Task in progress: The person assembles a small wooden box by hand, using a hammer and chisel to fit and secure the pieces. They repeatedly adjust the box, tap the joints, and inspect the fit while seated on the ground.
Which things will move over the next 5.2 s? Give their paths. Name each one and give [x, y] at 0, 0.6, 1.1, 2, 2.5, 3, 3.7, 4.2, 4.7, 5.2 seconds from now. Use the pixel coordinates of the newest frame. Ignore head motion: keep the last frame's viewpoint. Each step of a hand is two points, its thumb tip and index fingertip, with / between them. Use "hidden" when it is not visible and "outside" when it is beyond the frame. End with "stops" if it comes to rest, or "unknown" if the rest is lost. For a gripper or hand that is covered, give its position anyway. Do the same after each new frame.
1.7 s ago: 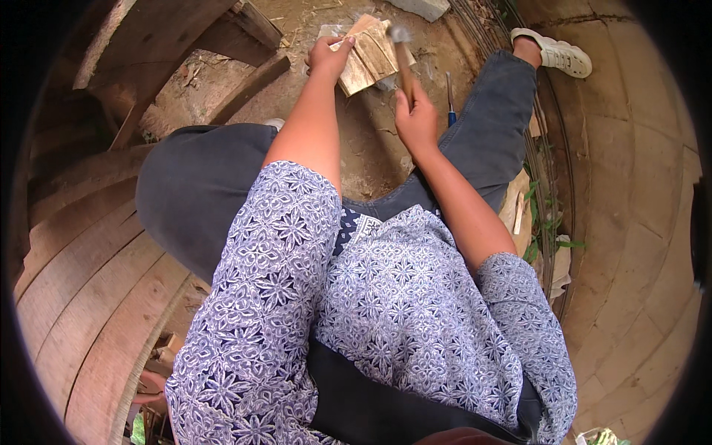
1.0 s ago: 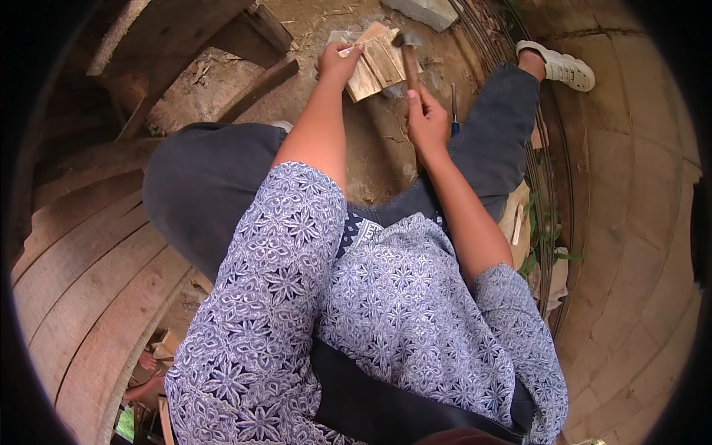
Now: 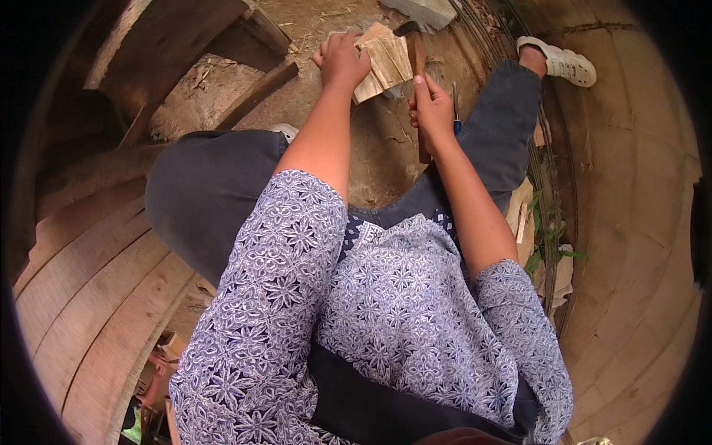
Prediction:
small wooden box: [376, 63] [375, 67] [379, 65] [373, 64] [377, 64] [380, 64] [380, 65] [376, 64] [380, 64] [365, 52]
claw hammer with wooden handle: [421, 82] [407, 88] [410, 96] [416, 105] [417, 104] [406, 122] [410, 120] [415, 113] [472, 104] [455, 104]
left hand: [363, 49]/[357, 37] [362, 52]/[367, 36] [364, 52]/[369, 35] [374, 55]/[369, 38] [373, 54]/[368, 37] [374, 52]/[367, 36] [373, 54]/[367, 37] [374, 53]/[368, 36] [382, 56]/[378, 36] [369, 79]/[374, 62]
right hand: [414, 79]/[408, 75] [402, 92]/[406, 80] [403, 99]/[409, 87] [417, 83]/[404, 90] [415, 90]/[402, 93] [410, 102]/[394, 115] [414, 100]/[400, 120] [413, 87]/[402, 108] [503, 88]/[467, 90] [498, 86]/[467, 85]

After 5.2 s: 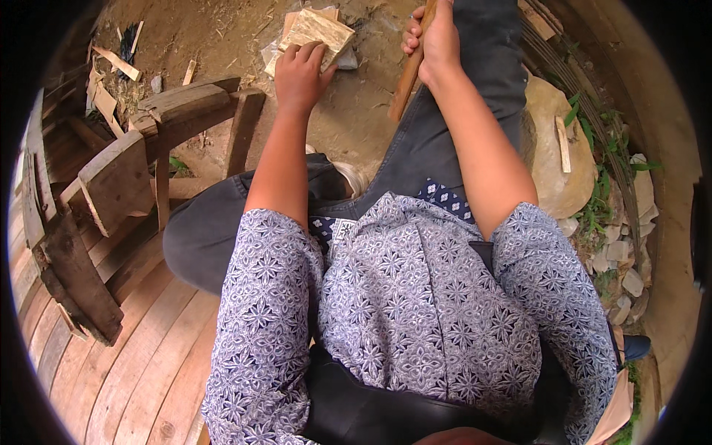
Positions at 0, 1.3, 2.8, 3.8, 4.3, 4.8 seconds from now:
small wooden box: [311, 42] [398, 111] [347, 87] [317, 44] [288, 60] [287, 64]
claw hammer with wooden handle: [418, 42] [379, 37] [396, 70] [383, 51] [374, 65] [378, 61]
left hand: [334, 62]/[326, 46] [251, 126]/[258, 70] [304, 138]/[276, 81] [322, 83]/[313, 45] [338, 73]/[295, 33] [348, 67]/[314, 23]
right hand: outside/[418, 16] [366, 16]/[351, 26] [363, 11]/[334, 30] [364, 21]/[364, 36] [345, 40]/[354, 60] [354, 38]/[357, 51]

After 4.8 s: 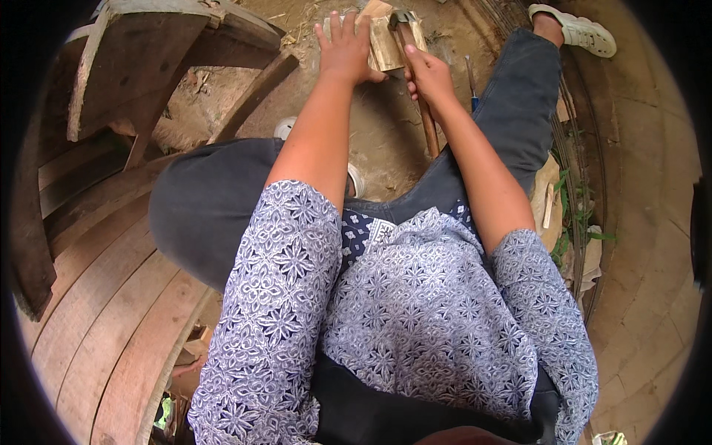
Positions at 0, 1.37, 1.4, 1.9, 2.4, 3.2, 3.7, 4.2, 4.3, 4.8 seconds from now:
small wooden box: [380, 44] [375, 44] [374, 44] [378, 39] [384, 38] [360, 37] stops
claw hammer with wooden handle: [417, 78] [404, 88] [405, 87] [410, 82] [441, 71] [491, 62] [468, 49] [464, 53] [466, 54] [467, 58]
chisel with blue handle: [473, 89] [473, 89] [473, 89] [473, 89] hidden hidden hidden [417, 108] [413, 99] outside
left hand: [378, 70]/[372, 15] [367, 76]/[372, 22] [366, 76]/[372, 22] [370, 70]/[378, 16] [358, 70]/[376, 17] [421, 94]/[429, 85] [401, 52]/[399, 41] [403, 123]/[402, 108] [407, 104]/[407, 93] outside
right hand: [409, 48]/[401, 60] [397, 65]/[390, 69] [398, 63]/[390, 67] [401, 57]/[397, 59] [448, 41]/[428, 50] [531, 33]/[501, 22] [503, 17]/[477, 18] [487, 26]/[464, 25] [488, 28]/[466, 28] [491, 31]/[468, 39]

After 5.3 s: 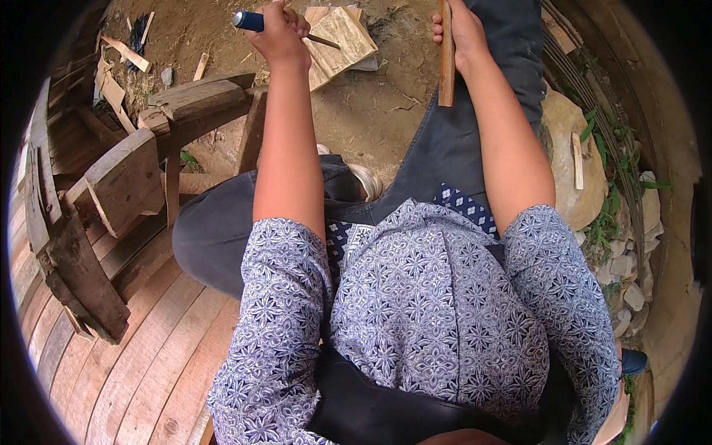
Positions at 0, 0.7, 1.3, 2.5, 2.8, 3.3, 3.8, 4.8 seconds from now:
claw hammer with wooden handle: [447, 33] [424, 49] [438, 52] [375, 65] [390, 61] [376, 45] [394, 47] [404, 57]
chisel with blue handle: [286, 29] [291, 36] [407, 98] hidden hidden [432, 134] [432, 134] hidden
left hand: [273, 4]/[278, 21] [284, 5]/[286, 18] [419, 104]/[411, 95] [323, 46]/[298, 52] [326, 43]/[300, 50] [327, 41]/[301, 48] [327, 43]/[300, 51] [333, 43]/[310, 23]
right hand: outside/[436, 7] [404, 6]/[401, 19] [422, 17]/[424, 29] [349, 48]/[353, 55] [356, 40]/[359, 42] [347, 33]/[352, 31] [362, 22]/[367, 31] [393, 22]/[387, 32]

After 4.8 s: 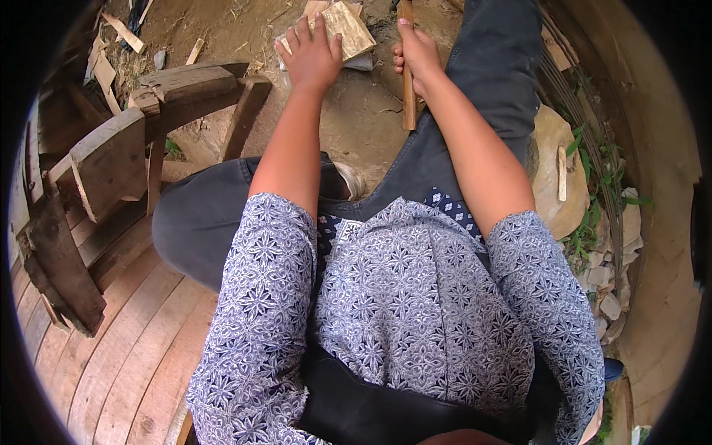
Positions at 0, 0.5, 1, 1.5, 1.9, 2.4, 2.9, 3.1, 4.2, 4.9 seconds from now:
small wooden box: [332, 38] [331, 36] [333, 35] [322, 19] [295, 149] [292, 225] [315, 199] [313, 195] [299, 138] [276, 18]
claw hammer with wooden handle: [407, 58] [407, 54] [402, 53] [403, 46] [446, 66] [405, 134] [421, 127] [419, 125] [449, 93] [554, 188]
left hand: [339, 36]/[320, 14] [344, 51]/[322, 23] [333, 66]/[320, 27] [255, 11]/[306, 4] [263, 203]/[278, 77] [265, 260]/[288, 144] [288, 218]/[311, 137] [288, 216]/[310, 136] [290, 134]/[273, 92] [263, 33]/[256, 9]
right hand: [402, 23]/[394, 32] [408, 22]/[396, 30] [405, 20]/[393, 32] [395, 4]/[377, 16] [386, 73]/outside [380, 159]/[351, 90] [394, 141]/[366, 80] [390, 134]/[369, 74] [431, 63]/[415, 46] [557, 157]/[556, 154]

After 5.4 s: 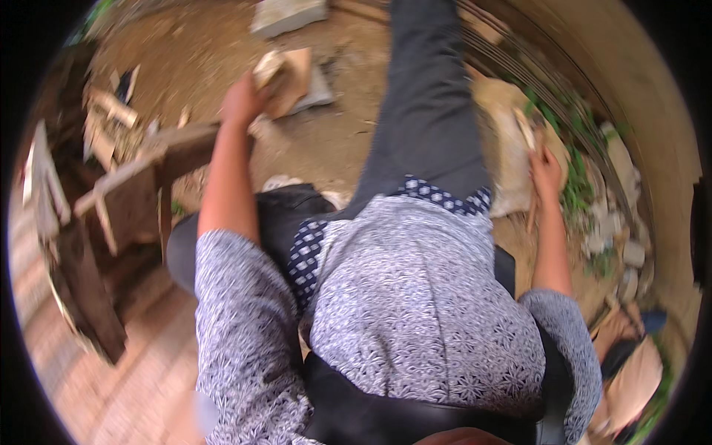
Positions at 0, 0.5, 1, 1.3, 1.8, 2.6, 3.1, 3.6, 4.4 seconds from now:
small wooden box: [268, 73] [278, 76] [288, 72] [283, 74] [294, 85] [278, 73] [282, 79] [293, 88] [287, 92]
claw hammer with wooden handle: [536, 172] [531, 136] [525, 101] [531, 112] [561, 119] [533, 122] [514, 121] [513, 120] [508, 113]
left hand: [269, 88]/[254, 74] [279, 83]/[275, 73] [291, 77]/[285, 65] [289, 82]/[282, 72] [308, 79]/[306, 73] [274, 76]/[263, 57] [264, 77]/[253, 68] [287, 95]/[269, 82] [391, 174]/[390, 168]
right hand: [530, 149]/[538, 146] [517, 124]/[524, 109] [518, 107]/[522, 88] [523, 116]/[526, 106] [542, 114]/[545, 116] [526, 114]/[526, 110] [499, 100]/[502, 93] [504, 105]/[505, 100] [513, 137]/[507, 139]

